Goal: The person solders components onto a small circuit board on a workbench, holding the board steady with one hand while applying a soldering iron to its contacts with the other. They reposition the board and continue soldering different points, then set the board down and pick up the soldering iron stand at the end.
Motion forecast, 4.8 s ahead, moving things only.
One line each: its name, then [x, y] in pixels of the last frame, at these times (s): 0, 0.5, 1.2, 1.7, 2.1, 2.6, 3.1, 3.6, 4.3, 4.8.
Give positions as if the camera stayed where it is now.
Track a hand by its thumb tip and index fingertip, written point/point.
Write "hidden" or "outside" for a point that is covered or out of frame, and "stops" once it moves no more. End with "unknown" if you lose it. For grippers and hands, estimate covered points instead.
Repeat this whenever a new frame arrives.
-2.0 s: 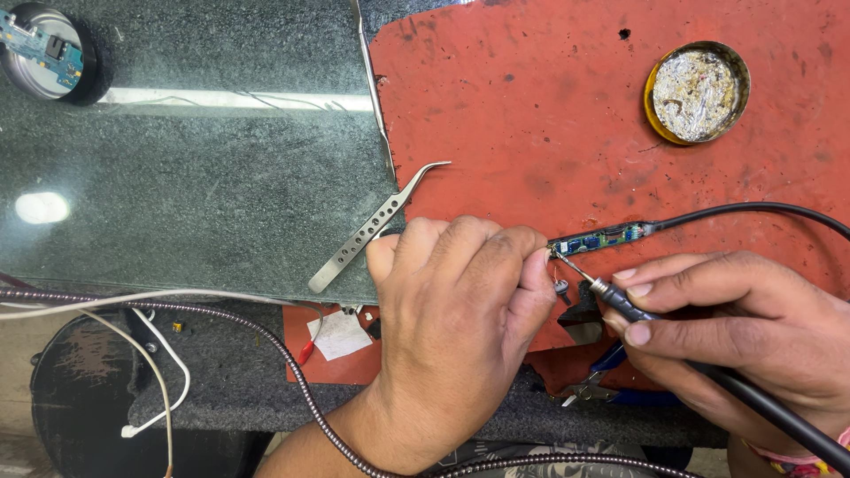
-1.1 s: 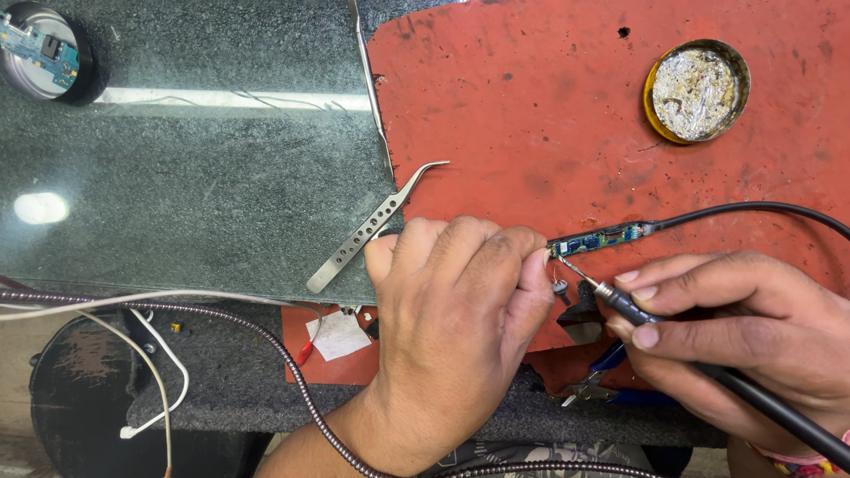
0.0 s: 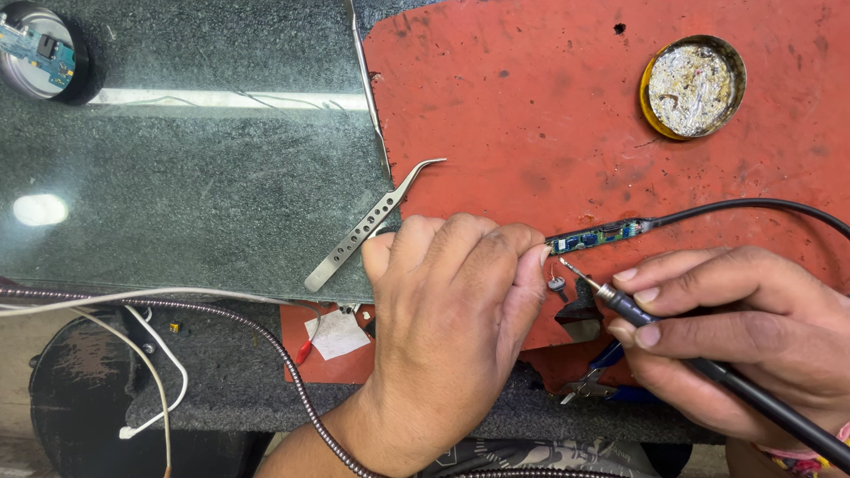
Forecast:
black soldering iron: [707, 364] [711, 341] [713, 341] [715, 347] [713, 348] [720, 317] [674, 289] [673, 273] [773, 345] [691, 369]
narrow circuit board with black cable: [596, 236] [596, 236] [590, 235] [589, 235] [588, 234] [579, 237] [560, 239] [559, 233] [600, 229] [599, 234]
right hand: [621, 343]/[638, 330] [622, 307]/[668, 297] [617, 304]/[649, 289] [615, 311]/[645, 291] [610, 303]/[645, 293] [594, 255]/[608, 215] [578, 249]/[594, 237] [579, 242]/[592, 226] [699, 340]/[673, 280] [616, 348]/[642, 326]

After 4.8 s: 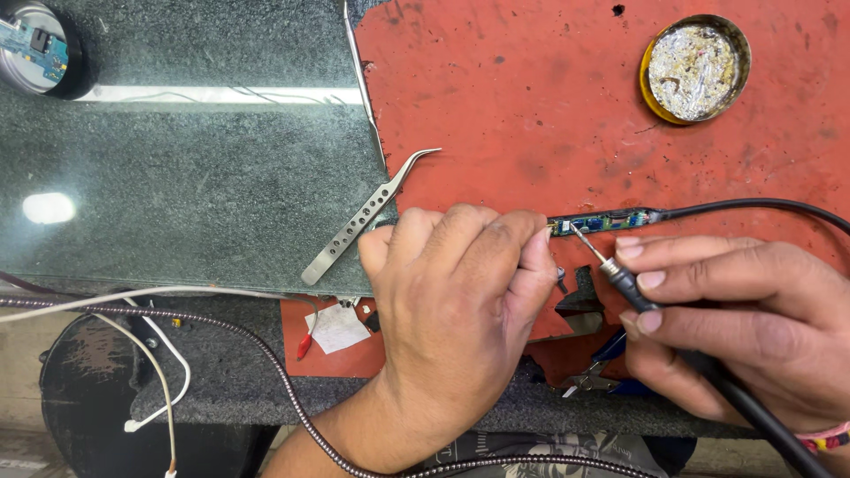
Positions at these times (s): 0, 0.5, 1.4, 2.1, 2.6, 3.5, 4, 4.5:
right hand: [621, 338]/[647, 316] [610, 337]/[627, 325] [611, 330]/[628, 324] [611, 336]/[621, 324] [605, 334]/[620, 326] [604, 332]/[620, 322] [600, 328]/[622, 319] [613, 334]/[628, 321]

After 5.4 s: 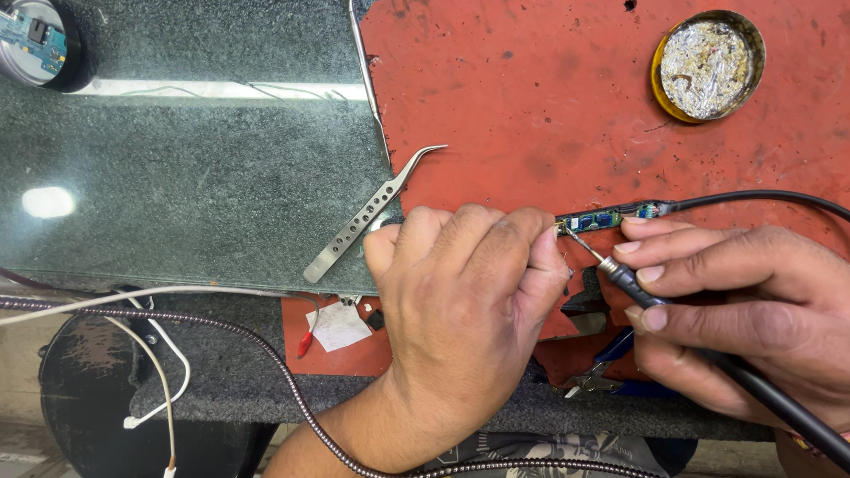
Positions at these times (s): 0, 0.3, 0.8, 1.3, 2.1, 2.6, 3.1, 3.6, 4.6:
black soldering iron: [711, 352] [710, 352] [710, 346] [723, 339] [732, 327] [731, 327] [730, 328] [728, 340] [728, 342]
left hand: [554, 241]/[544, 225] [556, 241]/[545, 227] [557, 243]/[547, 227] [551, 243]/[543, 226] [538, 251]/[537, 223] [540, 252]/[542, 223] [539, 247]/[536, 215] [541, 248]/[536, 208] [537, 240]/[535, 182]
right hand: [633, 336]/[647, 316] [629, 337]/[646, 319] [632, 331]/[646, 309] [652, 324]/[666, 306] [658, 291]/[688, 291] [642, 298]/[681, 285] [643, 303]/[675, 287] [640, 320]/[672, 302] [637, 321]/[668, 301]

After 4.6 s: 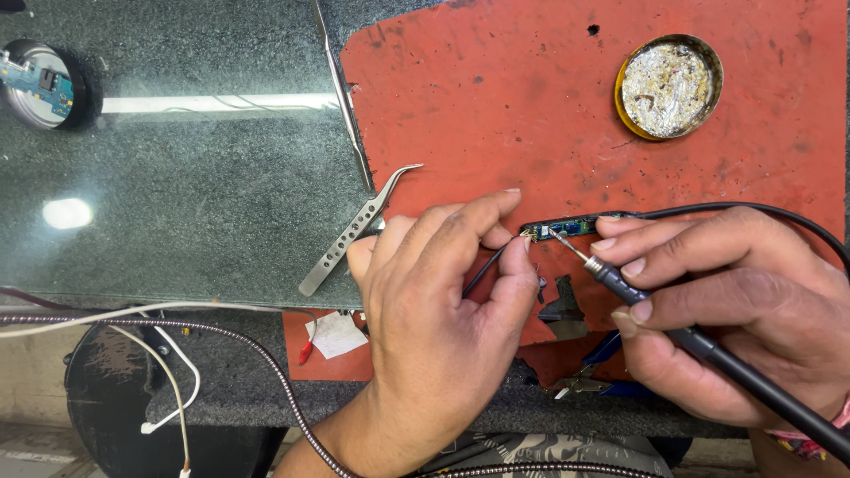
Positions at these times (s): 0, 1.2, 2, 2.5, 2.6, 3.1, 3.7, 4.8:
black soldering iron: [701, 345] [708, 319] [701, 306] [701, 304] [699, 303] [699, 301] [666, 262] [654, 259]
narrow circuit board with black cable: [571, 227] [568, 214] [557, 202] [552, 203] [551, 202] [553, 202] [555, 210] [563, 213]
left hand: [521, 250]/[514, 196] [513, 241]/[514, 204] [506, 240]/[525, 196] [501, 226]/[502, 185] [501, 227]/[499, 183] [507, 219]/[514, 176] [506, 221]/[512, 174] [517, 228]/[525, 185]
right hand: [618, 325]/[644, 307] [614, 287]/[641, 266] [603, 257]/[627, 241] [599, 255]/[619, 231] [598, 257]/[617, 231] [599, 254]/[613, 223] [554, 214]/[575, 166] [544, 202]/[561, 161]

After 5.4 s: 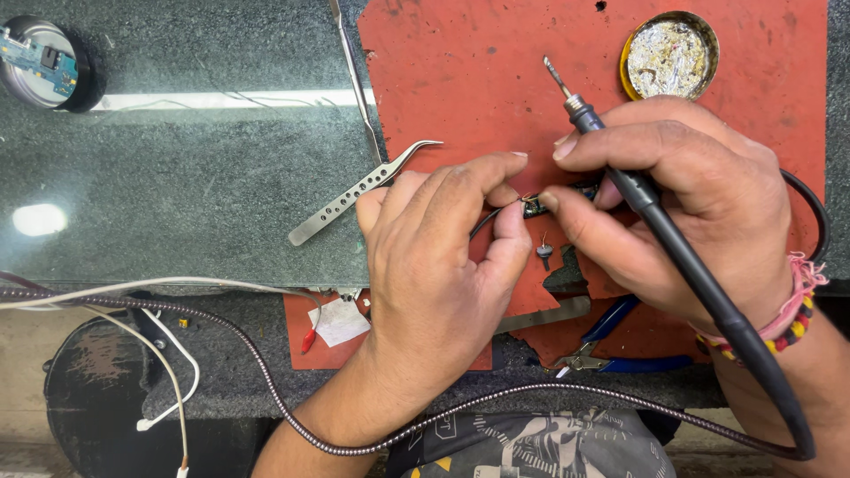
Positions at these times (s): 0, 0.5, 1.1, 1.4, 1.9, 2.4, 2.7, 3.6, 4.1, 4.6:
left hand: [511, 215]/[515, 169] [509, 221]/[512, 168] [519, 213]/[514, 144] [516, 218]/[512, 150] [510, 219]/[505, 159] [511, 226]/[507, 151] stops
right hand: [559, 192]/[573, 146] [550, 208]/[566, 152] [561, 194]/[572, 145] [563, 193]/[576, 144] [549, 202]/[568, 147] [541, 207]/[572, 143] [541, 210]/[569, 146] [548, 200]/[573, 136] stops

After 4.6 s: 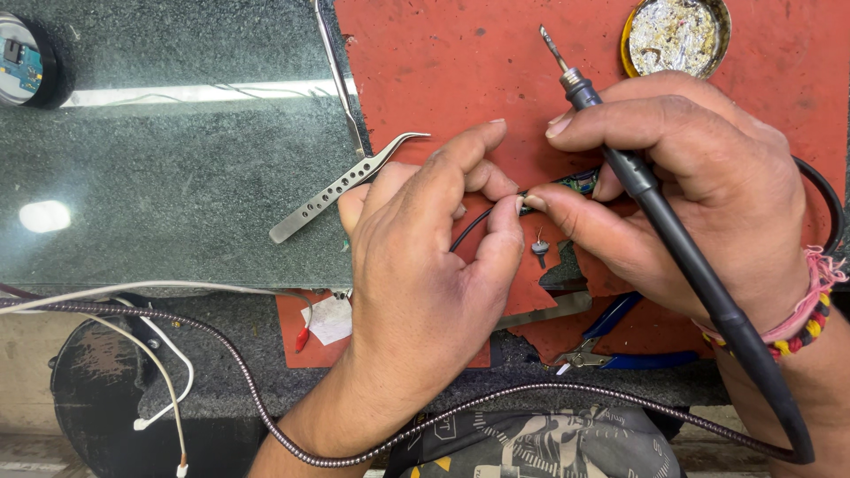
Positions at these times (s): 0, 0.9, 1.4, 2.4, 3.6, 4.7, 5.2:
black soldering iron: [668, 228] [710, 225] [746, 283] [682, 320] stops
narrow circuit board with black cable: [571, 185] [559, 196] [574, 192] stops
right hand: [543, 198]/[570, 125] [583, 195]/[617, 145] [640, 268]/[656, 231] [603, 301]/[612, 286] [607, 308]/[612, 286] [602, 299]/[613, 284] [603, 302]/[615, 284]

